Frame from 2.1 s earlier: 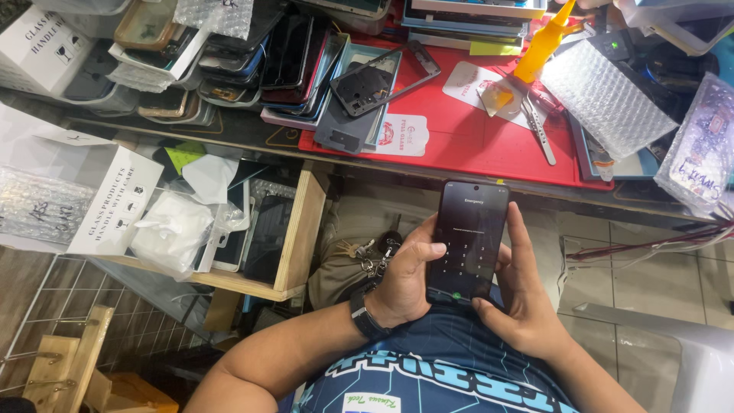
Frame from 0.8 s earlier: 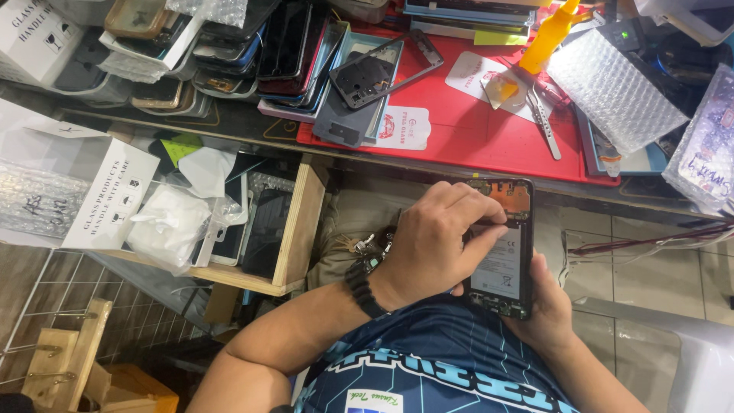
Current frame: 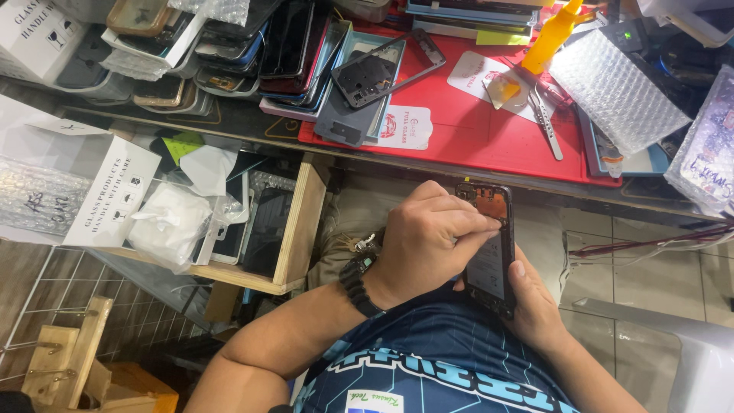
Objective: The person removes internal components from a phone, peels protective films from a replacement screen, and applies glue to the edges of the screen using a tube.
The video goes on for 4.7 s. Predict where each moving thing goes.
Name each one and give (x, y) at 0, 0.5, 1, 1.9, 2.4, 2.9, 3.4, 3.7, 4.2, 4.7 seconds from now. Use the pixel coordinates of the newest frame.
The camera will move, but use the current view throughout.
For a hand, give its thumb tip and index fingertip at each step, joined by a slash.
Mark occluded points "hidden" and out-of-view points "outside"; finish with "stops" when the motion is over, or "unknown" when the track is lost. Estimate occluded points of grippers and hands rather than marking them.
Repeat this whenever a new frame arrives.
phone chassis with exposed circuit board: (489, 249) (487, 249) (487, 249) (488, 251) (506, 235) (497, 237) (501, 234) (510, 237) (527, 228) (515, 231)
phone battery: (485, 266) (484, 264) (483, 264) (484, 268) (508, 244) (501, 263) (500, 247) (499, 236) (451, 190) (358, 72)
left hand: (491, 231)/(494, 221) (490, 229)/(488, 220) (490, 231)/(490, 221) (479, 243)/(489, 230) (494, 280)/(507, 243) (493, 283)/(502, 235) (494, 271)/(505, 240) (494, 263)/(514, 237) (441, 220)/(453, 208) (363, 96)/(369, 76)
right hand: (519, 263)/(477, 236) (513, 258)/(474, 235) (515, 259)/(472, 234) (512, 255)/(467, 241) (548, 242)/(499, 229) (530, 249)/(502, 220) (533, 250)/(507, 219) (544, 250)/(505, 235) (568, 235)/(516, 201) (555, 237)/(502, 203)

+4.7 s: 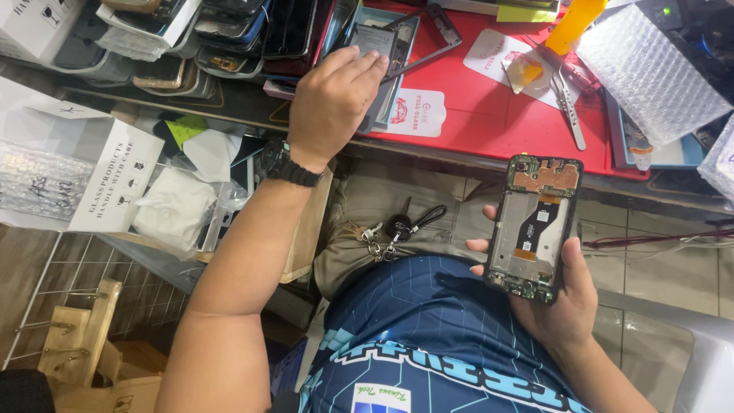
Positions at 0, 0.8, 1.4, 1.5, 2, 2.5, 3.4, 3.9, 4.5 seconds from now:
phone chassis with exposed circuit board: (533, 227) (513, 236) (504, 236) (502, 236) (500, 240) (503, 241) (507, 228) (495, 224) (508, 225)
left hand: (376, 79)/(382, 56) (521, 213)/(519, 203) (512, 211)/(508, 202) (509, 208)/(507, 201) (507, 210)/(507, 204) (504, 219)/(511, 198) (519, 286)/(516, 286) (521, 290)/(526, 286) (507, 279)/(522, 272)
right hand: (578, 235)/(520, 197) (549, 254)/(508, 217) (528, 263)/(506, 215) (526, 264)/(504, 215) (525, 264)/(496, 221) (551, 257)/(498, 223) (557, 238)/(509, 245) (524, 250)/(504, 244) (554, 235)/(502, 212)

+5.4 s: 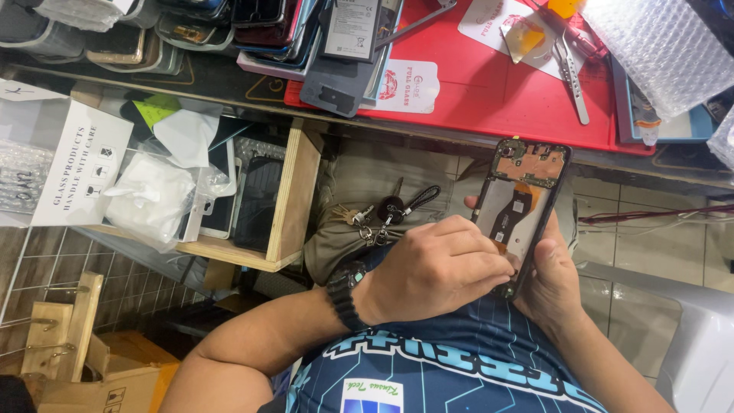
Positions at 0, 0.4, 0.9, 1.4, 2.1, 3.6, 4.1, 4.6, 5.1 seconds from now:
phone chassis with exposed circuit board: (516, 217) (518, 214) (524, 216) (533, 207) (524, 205) (520, 208) (513, 226) (521, 223) (528, 212)
left hand: (502, 283)/(506, 268) (510, 295)/(504, 254) (488, 301)/(501, 247) (495, 306)/(488, 215) (488, 283)/(478, 209) (479, 286)/(473, 242) (494, 267)/(485, 184) (477, 242)/(478, 222) (491, 295)/(488, 230)
right hand: (553, 239)/(513, 188) (556, 242)/(518, 182) (556, 253)/(526, 187) (537, 253)/(548, 182) (516, 252)/(536, 183) (514, 254)/(531, 184) (526, 265)/(519, 226) (542, 258)/(514, 224) (524, 257)/(553, 191)

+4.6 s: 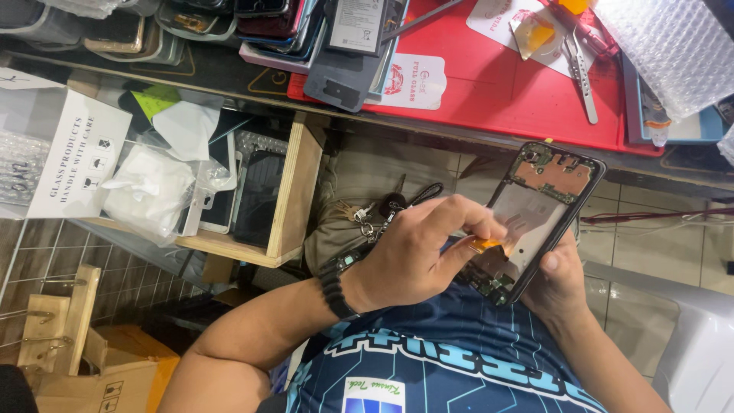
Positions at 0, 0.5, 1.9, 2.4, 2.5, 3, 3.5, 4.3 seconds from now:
phone chassis with exposed circuit board: (529, 224) (537, 213) (477, 67) (466, 68) stops
replacement screen with orange flex cable: hidden hidden (541, 216) (540, 222) (539, 223) (528, 235) (523, 235) (522, 231)
small red and blue protective sticker: hidden hidden (557, 151) (555, 162) (548, 163) (520, 177) stops
red protective film: hidden hidden (517, 263) (513, 268) (511, 267) (506, 272) stops
left hand: (483, 242)/(484, 222) (496, 296)/(493, 230) (455, 122)/(452, 38) (510, 234)/(512, 222) (518, 227)/(518, 212) (514, 218)/(540, 210) (514, 223)/(541, 214) (515, 222)/(531, 215)
right hand: (547, 258)/(518, 224) (529, 258)/(559, 191) (587, 214)/(518, 188) (585, 230)/(534, 206) (582, 234)/(532, 207) (559, 243)/(513, 219) (557, 246)/(516, 221) (553, 244)/(512, 214)

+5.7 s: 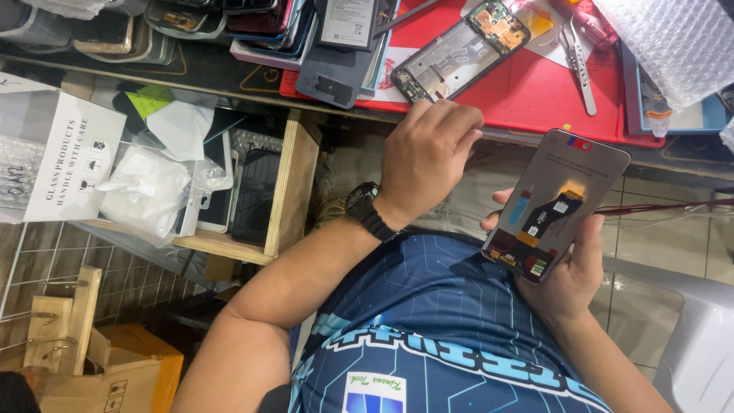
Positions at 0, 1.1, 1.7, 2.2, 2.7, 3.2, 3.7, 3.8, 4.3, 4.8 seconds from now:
replacement screen with orange flex cable: (555, 206) (550, 213) (559, 207) (534, 220) (519, 217) (519, 221) (580, 208) (578, 209) (571, 211) (582, 214)
small red and blue protective sticker: (579, 143) (571, 154) (582, 146) (545, 166) (532, 165) (527, 174) hidden hidden hidden hidden
left hand: (479, 133)/(477, 121) (508, 221)/(510, 209) (494, 172)/(496, 156) (529, 172)/(531, 154) (516, 169)/(520, 156) (527, 180)/(521, 174) (451, 198)/(460, 189) (439, 210)/(450, 195) (444, 169)/(460, 154) (452, 198)/(450, 191)
right hand: (608, 215)/(527, 189) (597, 230)/(540, 199) (608, 224)/(529, 186) (563, 243)/(529, 209) (542, 245)/(513, 195) (541, 247)/(506, 204) (629, 233)/(544, 192) (631, 230)/(544, 190) (627, 232)/(540, 191) (592, 264)/(549, 196)

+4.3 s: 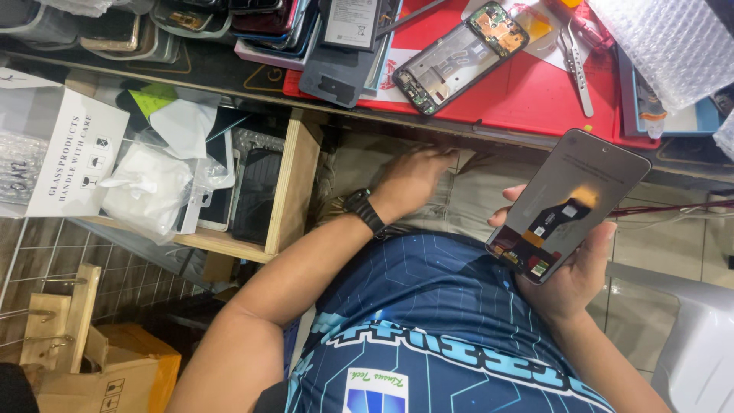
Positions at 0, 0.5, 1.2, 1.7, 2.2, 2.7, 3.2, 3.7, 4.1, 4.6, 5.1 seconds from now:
replacement screen with orange flex cable: (568, 206) (578, 209) (526, 259) (503, 267) (505, 259) (500, 263) stops
red protective film: (524, 251) (513, 240) (479, 203) (530, 214) (517, 208) (510, 216) (510, 216) (509, 219) (514, 218) (518, 215) (520, 220)
left hand: (442, 167)/(458, 153) (450, 196)/(448, 189) (469, 197)/(476, 183) (515, 206)/(517, 176) (481, 230)/(491, 212) (465, 236)/(459, 230) (472, 231)/(474, 220) (468, 234)/(464, 231) (479, 226)/(485, 212) (488, 224)/(501, 206) (490, 235)/(509, 226)
right hand: (622, 226)/(537, 187) (588, 257)/(546, 192) (495, 269)/(569, 243) (524, 220)/(546, 169) (535, 190)/(532, 171) (512, 201)/(513, 185) (519, 204)/(517, 187) (518, 205)/(512, 185) (524, 205)/(519, 185) (548, 205)/(525, 184) (564, 203)/(532, 184)

